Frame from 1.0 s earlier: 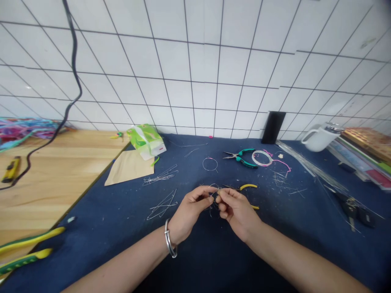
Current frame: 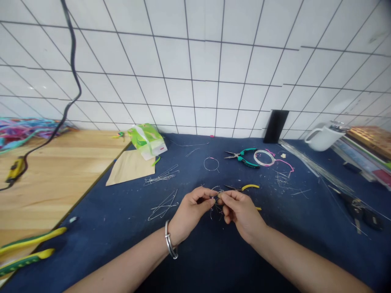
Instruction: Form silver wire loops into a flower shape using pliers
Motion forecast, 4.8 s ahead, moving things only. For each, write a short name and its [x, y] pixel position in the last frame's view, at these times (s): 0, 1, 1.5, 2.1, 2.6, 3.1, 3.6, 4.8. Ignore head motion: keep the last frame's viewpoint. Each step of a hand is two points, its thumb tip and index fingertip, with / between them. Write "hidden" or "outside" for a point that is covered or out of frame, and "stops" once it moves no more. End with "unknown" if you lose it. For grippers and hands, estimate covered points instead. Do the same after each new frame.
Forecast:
silver wire loop flower: [217, 203] [219, 206] [217, 207] [217, 212] [217, 207] [213, 200] [212, 197] [206, 188]
small yellow-handled pliers: [247, 193] [247, 193] [247, 193] [247, 193] [243, 192] [240, 181] [227, 189] [217, 181]
left hand: [214, 201]/[218, 196] [218, 205]/[218, 206] [213, 201]/[221, 198] [213, 203]/[221, 195] [211, 198]/[215, 191] [206, 192]/[209, 186] [203, 190]/[208, 184] [197, 182]/[199, 176]
right hand: [223, 194]/[221, 200] [225, 197]/[222, 197] [223, 198]/[220, 199] [222, 201]/[218, 201] [247, 204]/[246, 185] [245, 187]/[245, 186] [229, 195]/[230, 190] [219, 186]/[223, 178]

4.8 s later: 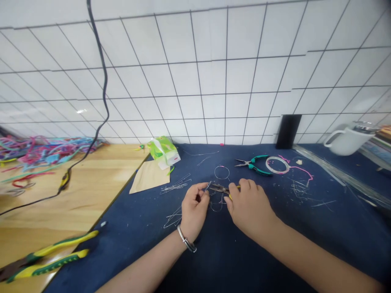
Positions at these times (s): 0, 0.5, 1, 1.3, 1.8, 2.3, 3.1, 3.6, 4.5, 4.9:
silver wire loop flower: [216, 198] [214, 195] [215, 195] [216, 197] [217, 199] [218, 202] [219, 205] [219, 204] stops
small yellow-handled pliers: [225, 191] [223, 187] [225, 187] [227, 187] [229, 188] [230, 189] [230, 191] [236, 197] [233, 193] [232, 191]
right hand: [229, 196]/[232, 187] [223, 193]/[228, 183] [226, 192]/[230, 184] [228, 192]/[232, 186] [230, 193]/[233, 189] [235, 194]/[233, 190] [235, 196]/[235, 195] [237, 201]/[240, 200] [236, 196]/[237, 195] [234, 196]/[236, 190]

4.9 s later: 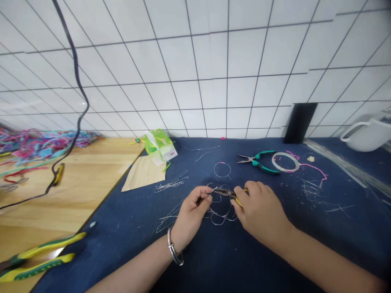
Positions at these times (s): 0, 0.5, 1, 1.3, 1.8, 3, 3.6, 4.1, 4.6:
silver wire loop flower: [220, 207] [220, 206] [219, 206] [220, 208] [221, 210] [217, 202] [224, 214] [227, 215] [228, 215]
small yellow-handled pliers: [233, 195] [232, 194] [231, 194] [232, 195] [233, 198] [251, 184] [257, 189] stops
left hand: [211, 196]/[213, 191] [212, 196]/[212, 194] [212, 198]/[212, 199] [212, 199]/[213, 200] [213, 200]/[213, 203] [208, 193]/[211, 193] [218, 205]/[222, 203] [219, 205]/[221, 203] [223, 210]/[224, 202]
right hand: [236, 200]/[238, 193] [235, 199]/[235, 189] [237, 200]/[235, 191] [238, 201]/[236, 193] [237, 201]/[236, 195] [251, 188]/[254, 183] [231, 203]/[231, 205] [232, 203]/[231, 211] [231, 203]/[233, 212]

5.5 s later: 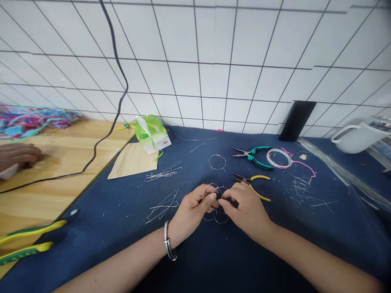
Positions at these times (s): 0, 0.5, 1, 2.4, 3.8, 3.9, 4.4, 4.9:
silver wire loop flower: [218, 205] [216, 211] [218, 208] [211, 213] [208, 210] [207, 210] [209, 213] [211, 216]
left hand: [216, 195]/[218, 196] [214, 194]/[213, 202] [215, 195]/[219, 191] [214, 195]/[217, 196] [205, 186]/[209, 189] [205, 187]/[210, 189] [208, 190]/[211, 193] [209, 191]/[212, 194]
right hand: [224, 199]/[227, 203] [221, 203]/[223, 210] [227, 198]/[230, 208] [219, 208]/[220, 211] [225, 208]/[215, 205] [225, 210]/[214, 207] [227, 198]/[218, 204] [223, 202]/[221, 209]

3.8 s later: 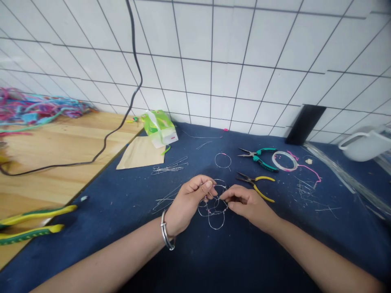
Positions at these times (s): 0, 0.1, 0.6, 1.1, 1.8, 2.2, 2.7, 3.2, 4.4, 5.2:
silver wire loop flower: [214, 205] [214, 206] [215, 208] [217, 211] [222, 200] [222, 201] [222, 198] [222, 197] [222, 205] [219, 203]
left hand: [212, 182]/[217, 185] [212, 183]/[218, 186] [215, 186]/[217, 189] [217, 187]/[219, 191] [212, 183]/[215, 188] [211, 182]/[214, 186] [210, 184]/[217, 180] [211, 184]/[217, 180] [220, 191]/[221, 194] [217, 188]/[217, 192]
right hand: [231, 205]/[221, 201] [230, 207]/[220, 204] [233, 195]/[224, 200] [229, 199]/[226, 205] [235, 191]/[233, 197] [235, 191]/[234, 198] [236, 188]/[233, 194] [235, 190]/[233, 195] [233, 190]/[232, 197] [232, 193]/[231, 198]

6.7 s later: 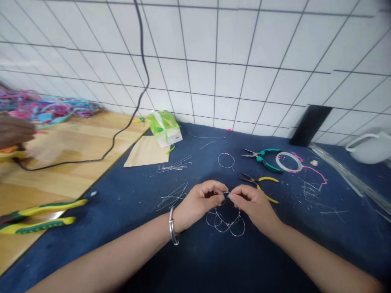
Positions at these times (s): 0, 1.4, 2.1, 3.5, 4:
silver wire loop flower: [225, 213] [219, 238] [219, 243] [231, 232] [235, 229]
short silver wire piece: hidden hidden hidden [245, 202] [242, 214]
left hand: [226, 198]/[228, 191] [229, 227]/[227, 226] [230, 232]/[225, 231] [231, 209]/[229, 216] [230, 204]/[233, 210]
right hand: [232, 195]/[231, 202] [181, 157]/[183, 160] [174, 182]/[178, 182] [259, 210]/[255, 211] [260, 225]/[252, 220]

